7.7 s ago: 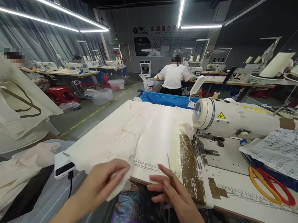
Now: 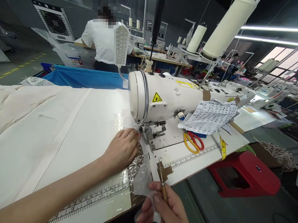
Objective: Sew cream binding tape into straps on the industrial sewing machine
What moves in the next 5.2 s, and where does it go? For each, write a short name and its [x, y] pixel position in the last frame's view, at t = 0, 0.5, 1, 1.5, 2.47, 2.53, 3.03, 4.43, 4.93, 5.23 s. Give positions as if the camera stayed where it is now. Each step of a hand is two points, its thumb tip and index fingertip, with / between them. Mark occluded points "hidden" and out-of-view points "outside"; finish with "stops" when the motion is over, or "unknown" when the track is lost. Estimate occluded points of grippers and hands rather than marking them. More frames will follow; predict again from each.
wooden-handled awl: hidden hidden hidden [191, 172] [146, 148] [147, 148] [146, 146] hidden hidden hidden
sheer cream fabric piece: [144, 170] [147, 171] [149, 171] [161, 171] [139, 149] [140, 149] [139, 149] [148, 168] [151, 169] [150, 174]
left hand: [137, 144]/[141, 135] [139, 153]/[144, 143] [140, 153]/[145, 142] [137, 141]/[140, 139] [141, 135]/[138, 138] [141, 134]/[138, 138] [141, 135]/[138, 136] [131, 148]/[143, 141] [129, 144]/[142, 139] [131, 144]/[143, 139]

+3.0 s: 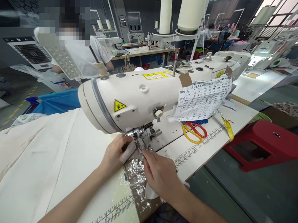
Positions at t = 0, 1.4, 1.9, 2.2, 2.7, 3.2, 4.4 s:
wooden-handled awl: [142, 152] hidden hidden hidden [167, 180] [156, 170] [133, 175]
sheer cream fabric piece: [136, 158] [151, 173] [154, 174] [154, 181] [151, 185] [146, 182] [131, 180]
left hand: [134, 142]/[133, 144] [129, 159]/[140, 147] [125, 155]/[138, 145] [127, 155]/[138, 145] [127, 152]/[139, 146] [129, 151]/[139, 146] [132, 151]/[137, 144]

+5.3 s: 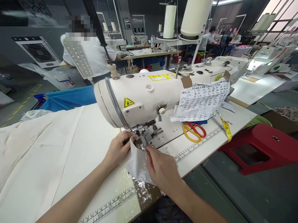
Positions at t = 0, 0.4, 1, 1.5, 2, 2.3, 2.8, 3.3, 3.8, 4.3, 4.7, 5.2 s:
wooden-handled awl: [147, 151] [147, 150] [146, 150] [146, 150] [146, 149] [146, 149] [163, 189] [164, 186] [160, 173] [155, 169] [151, 164] [148, 164]
sheer cream fabric piece: [138, 161] [138, 162] [138, 162] [138, 162] [138, 161] [137, 161] [145, 179] [148, 180] [147, 174] [147, 169] [142, 164] [137, 160]
left hand: [135, 136]/[136, 140] [134, 137]/[136, 140] [134, 138]/[135, 139] [134, 140]/[135, 138] [133, 139]/[133, 140] [134, 139]/[136, 141] [136, 149]/[141, 143] [138, 154]/[141, 142] [140, 157]/[142, 143] [141, 160]/[144, 147] [139, 155]/[141, 143] [130, 147]/[137, 139]
right hand: [150, 155]/[146, 148] [150, 155]/[146, 148] [149, 154]/[145, 147] [149, 154]/[145, 147] [149, 155]/[146, 147] [149, 154]/[146, 146] [169, 197]/[159, 189] [172, 192]/[159, 183] [168, 180]/[157, 175] [163, 174]/[152, 170] [157, 169]/[148, 164] [153, 170]/[146, 167]

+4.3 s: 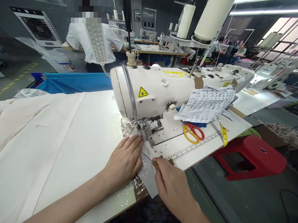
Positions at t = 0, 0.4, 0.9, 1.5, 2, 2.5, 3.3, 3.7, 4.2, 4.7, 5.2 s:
wooden-handled awl: [154, 163] [150, 158] [147, 158] [169, 155] [171, 154] [170, 155] [149, 162] [143, 158] [144, 146] [177, 205] hidden
sheer cream fabric piece: [146, 162] [142, 157] [137, 153] [138, 144] [133, 135] [130, 131] [126, 126] [125, 123] [126, 120] [125, 115] [121, 113]
cream binding tape: [155, 168] [155, 168] [155, 168] [155, 168] [155, 168] [155, 168] [155, 168] [155, 168] [155, 168] [155, 168] [162, 180]
left hand: [141, 153]/[144, 141] [139, 148]/[142, 137] [131, 140]/[138, 133] [142, 150]/[143, 139] [141, 151]/[144, 140] [143, 152]/[145, 140] [140, 146]/[141, 136] [136, 144]/[141, 136] [136, 141]/[139, 133] [133, 139]/[136, 133] [126, 166]/[128, 163]
right hand: [161, 169]/[151, 163] [156, 163]/[147, 158] [152, 163]/[144, 160] [167, 158]/[161, 157] [166, 156]/[162, 155] [166, 156]/[162, 154] [146, 161]/[139, 155] [141, 155]/[136, 150] [144, 155]/[139, 143] [175, 205]/[173, 214] [155, 192]/[150, 186]

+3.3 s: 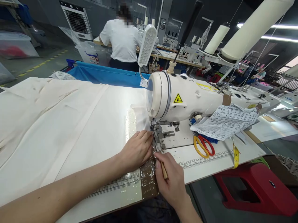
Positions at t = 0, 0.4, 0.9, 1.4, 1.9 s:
wooden-handled awl: [162, 164] [155, 159] [156, 147] [179, 215] hidden
sheer cream fabric piece: [141, 124] [141, 121] [142, 119] [142, 114] [139, 111]
cream binding tape: [157, 151] [157, 151] [157, 151] [157, 151] [168, 182]
left hand: [152, 146]/[153, 137] [149, 144]/[154, 137] [149, 141]/[152, 133] [146, 138]/[149, 133] [141, 162]/[141, 160]
right hand: [159, 162]/[153, 155] [154, 155]/[149, 149] [154, 156]/[151, 143] [177, 214]/outside [156, 196]/[151, 189]

